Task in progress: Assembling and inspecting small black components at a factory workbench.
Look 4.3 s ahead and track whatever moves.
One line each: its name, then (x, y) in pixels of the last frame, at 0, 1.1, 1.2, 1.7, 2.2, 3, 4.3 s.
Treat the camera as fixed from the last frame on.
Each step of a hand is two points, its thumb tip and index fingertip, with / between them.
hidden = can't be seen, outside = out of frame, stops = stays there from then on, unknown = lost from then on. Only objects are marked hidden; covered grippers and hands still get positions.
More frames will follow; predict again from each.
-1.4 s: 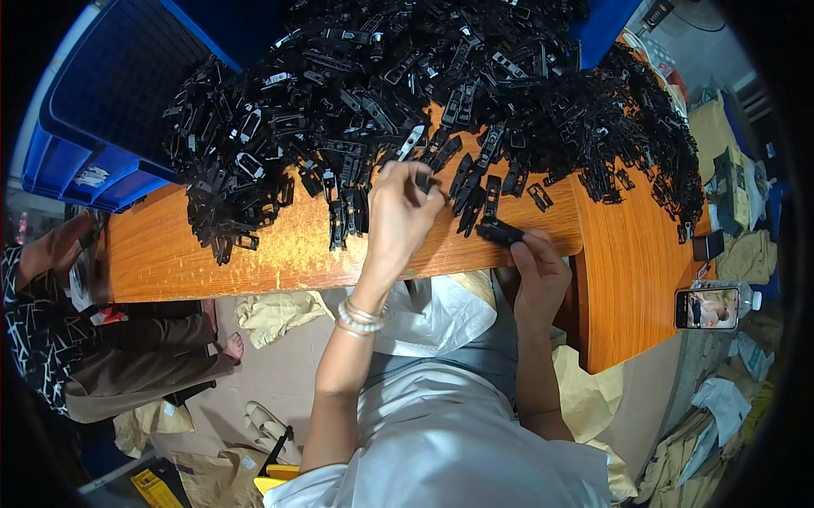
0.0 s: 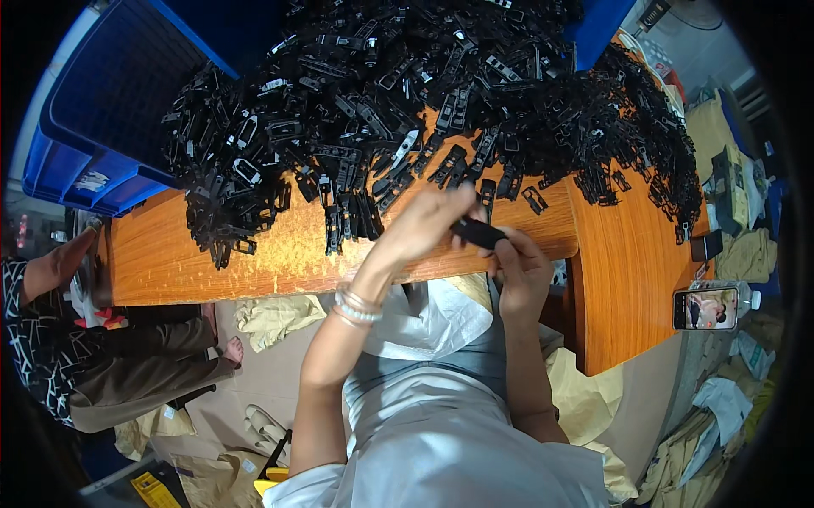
black plastic latch frame: (478, 234) (462, 244) (449, 255) (445, 261) (439, 271) hidden hidden
black plastic cover strip: hidden (444, 216) (439, 209) (443, 241) hidden hidden hidden
left hand: (478, 190)/(479, 214) (444, 219)/(460, 201) (439, 203)/(460, 192) (446, 277)/(445, 238) (439, 289)/(446, 254) (301, 203)/(303, 210) (432, 262)/(460, 259)
right hand: (505, 243)/(500, 229) (485, 251)/(487, 227) (473, 261)/(472, 236) (469, 268)/(473, 236) (466, 273)/(457, 249) (465, 280)/(458, 274) (467, 277)/(459, 271)

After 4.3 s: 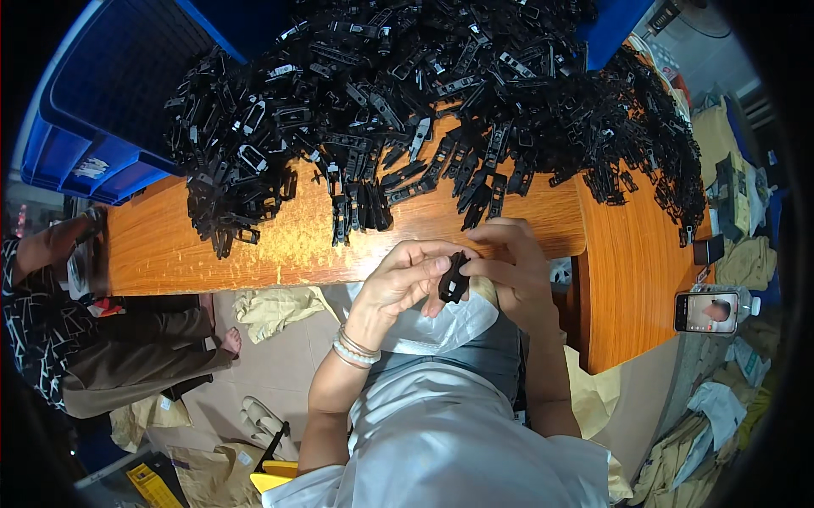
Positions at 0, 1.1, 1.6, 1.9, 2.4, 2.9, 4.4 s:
black plastic latch frame: (454, 277) (490, 237) (468, 236) (475, 233) (501, 227) (497, 216) (454, 258)
black plastic lever: (476, 207) (466, 228) hidden hidden hidden hidden hidden
black plastic cover strip: hidden hidden hidden hidden hidden (432, 137) (453, 248)
left hand: (441, 255)/(469, 253) (456, 239)/(465, 235) (476, 248)/(476, 246) (491, 238)/(491, 244) (489, 111)/(473, 109) (432, 152)/(426, 122) (450, 276)/(458, 239)
right hand: (475, 271)/(469, 265) (511, 241)/(503, 240) (493, 250)/(493, 245) (501, 242)/(499, 229) (525, 237)/(518, 227) (516, 230)/(513, 219) (478, 262)/(476, 237)

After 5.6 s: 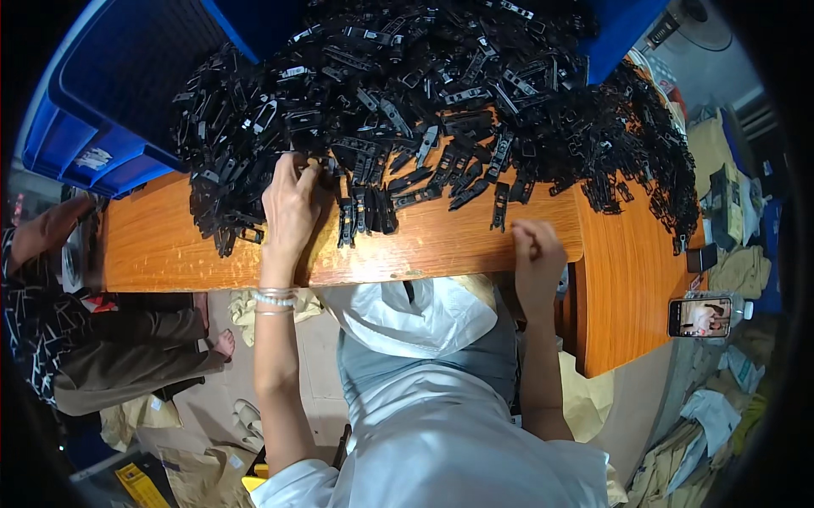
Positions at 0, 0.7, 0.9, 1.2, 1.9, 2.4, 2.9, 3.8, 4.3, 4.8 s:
black plastic latch frame: hidden (412, 222) (437, 255) (450, 277) (449, 256) (457, 264) (463, 238) (415, 254) (468, 234) (469, 242)
small black spring clip: hidden (505, 223) (465, 263) (459, 272) (462, 250) hidden hidden hidden hidden hidden
black plastic lever: hidden hidden (346, 224) (346, 224) (346, 224) (346, 224) (340, 217) (409, 249) hidden hidden
left hand: (313, 184)/(312, 166) (412, 237)/(415, 210) (431, 260)/(445, 246) (432, 264)/(460, 264) (453, 274)/(445, 241) (423, 262)/(428, 254) (335, 226)/(329, 225) (427, 263)/(421, 256) (468, 194)/(464, 201) (456, 129)/(456, 123)
right hand: (513, 232)/(511, 225) (511, 233)/(512, 227) (484, 266)/(478, 256) (476, 275)/(463, 268) (471, 272)/(471, 263) (471, 283)/(465, 272) (479, 252)/(477, 243) (435, 269)/(439, 255) (488, 247)/(481, 238) (488, 256)/(481, 246)

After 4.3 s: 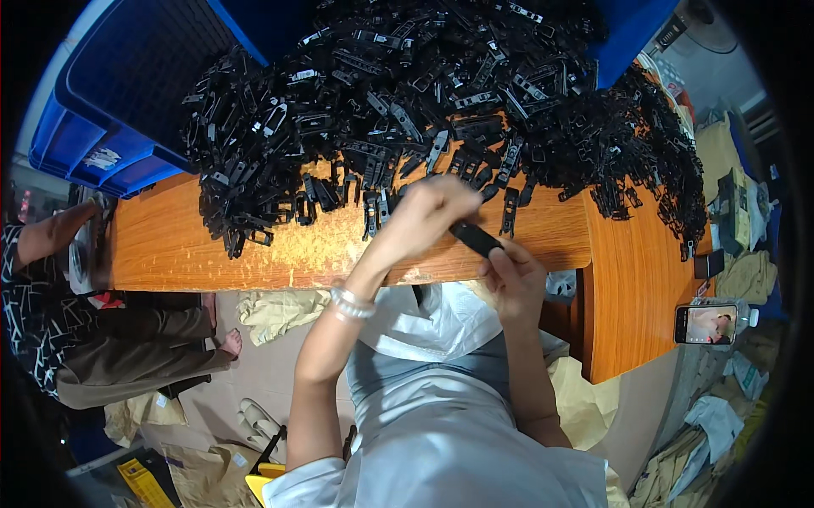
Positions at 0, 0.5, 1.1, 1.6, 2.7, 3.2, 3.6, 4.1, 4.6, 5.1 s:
black plastic latch frame: (477, 239) (478, 246) (486, 253) (467, 265) hidden hidden hidden hidden hidden hidden
black plastic cover strip: hidden hidden (477, 215) (465, 248) hidden hidden hidden hidden hidden hidden
black plastic latch frame: hidden hidden hidden hidden hidden (319, 166) (374, 178) (460, 250) (465, 267) (467, 284)
small black spring clip: hidden hidden hidden hidden hidden hidden (570, 193) (542, 213) (495, 258) hidden
left hand: (478, 199)/(474, 206) (466, 132)/(466, 126) (472, 203)/(484, 197) (458, 276)/(465, 245) (333, 168)/(325, 170) (309, 167)/(316, 162) (367, 179)/(374, 174) (471, 263)/(470, 241) (468, 279)/(472, 247) (458, 268)/(488, 263)
right hand: (497, 252)/(490, 242) (497, 260)/(490, 250) (500, 265)/(506, 244) (493, 266)/(491, 237) (464, 294)/(455, 291) (536, 223)/(533, 218) (577, 201)/(579, 187) (542, 217)/(552, 209) (514, 258)/(514, 255) (489, 275)/(482, 273)

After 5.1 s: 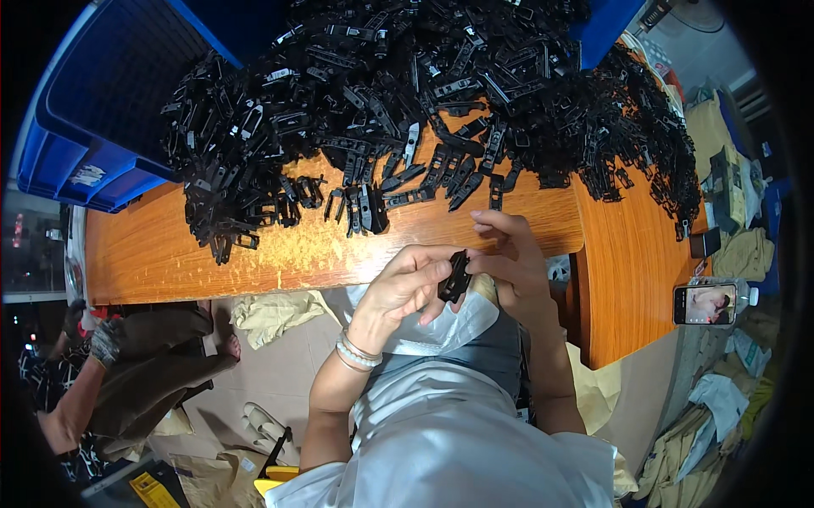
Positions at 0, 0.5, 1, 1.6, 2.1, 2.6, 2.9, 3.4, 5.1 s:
black plastic latch frame: (454, 276) (498, 247) (473, 238) (455, 243) (498, 234) (493, 231) (488, 231) (465, 253) hidden
black plastic lever: (408, 197) (409, 195) (451, 236) hidden hidden hidden hidden hidden hidden
black plastic cover strip: hidden hidden hidden hidden hidden (459, 95) (482, 210) (464, 239) hidden
small black spring clips: hidden hidden hidden hidden hidden hidden (552, 180) (552, 180) (534, 201)
left hand: (444, 260)/(475, 253) (411, 209)/(408, 203) (441, 247)/(453, 240) (469, 255)/(466, 260) (452, 117)/(453, 113) (448, 111)/(442, 105) (464, 220)/(475, 208) (455, 269)/(462, 234) (380, 209)/(368, 206)
right hand: (476, 265)/(469, 263) (509, 264)/(510, 251) (497, 244)/(492, 237) (477, 255)/(481, 238) (519, 243)/(517, 229) (512, 241)/(509, 228) (510, 238)/(515, 217) (487, 255)/(483, 226) (545, 207)/(544, 209)

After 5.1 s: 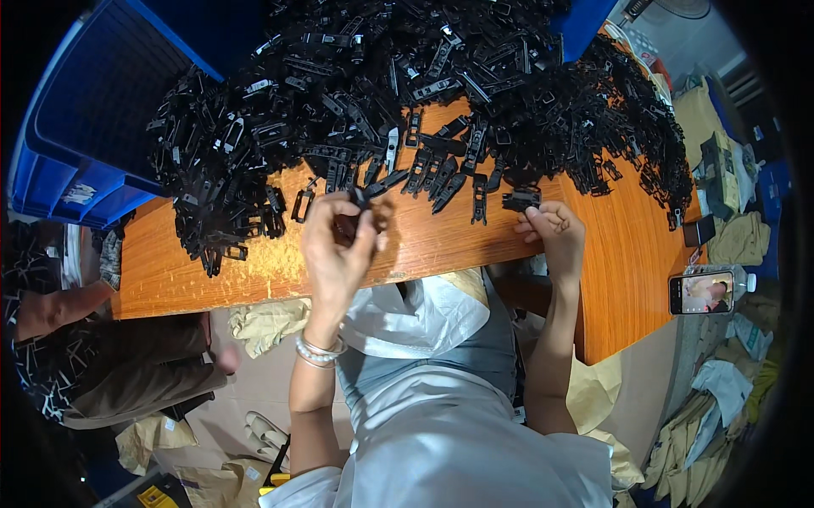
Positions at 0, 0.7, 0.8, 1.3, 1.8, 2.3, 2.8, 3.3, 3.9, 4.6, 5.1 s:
black plastic latch frame: (355, 207) (495, 222) (492, 222) (478, 231) (464, 240) (450, 239) (441, 271) (462, 269) (515, 225) (459, 238) (497, 232)
black plastic lever: hidden hidden hidden hidden hidden hidden (464, 192) (464, 192) (471, 195) (457, 233) hidden
left hand: (365, 215)/(353, 212) (497, 245)/(503, 201) (496, 239)/(495, 198) (502, 257)/(507, 219) (463, 260)/(465, 225) (441, 246)/(443, 216) (432, 244)/(456, 264) (451, 243)/(464, 255) (462, 209)/(457, 205) (473, 249)/(473, 247) (458, 181)/(458, 185)
right hand: (533, 204)/(533, 207) (518, 199)/(513, 211) (519, 198)/(516, 205) (508, 189)/(518, 186) (502, 197)/(502, 189) (475, 230)/(470, 221) (463, 259)/(443, 249) (481, 278)/(479, 265) (535, 235)/(526, 233) (485, 246)/(485, 236) (517, 232)/(507, 226)

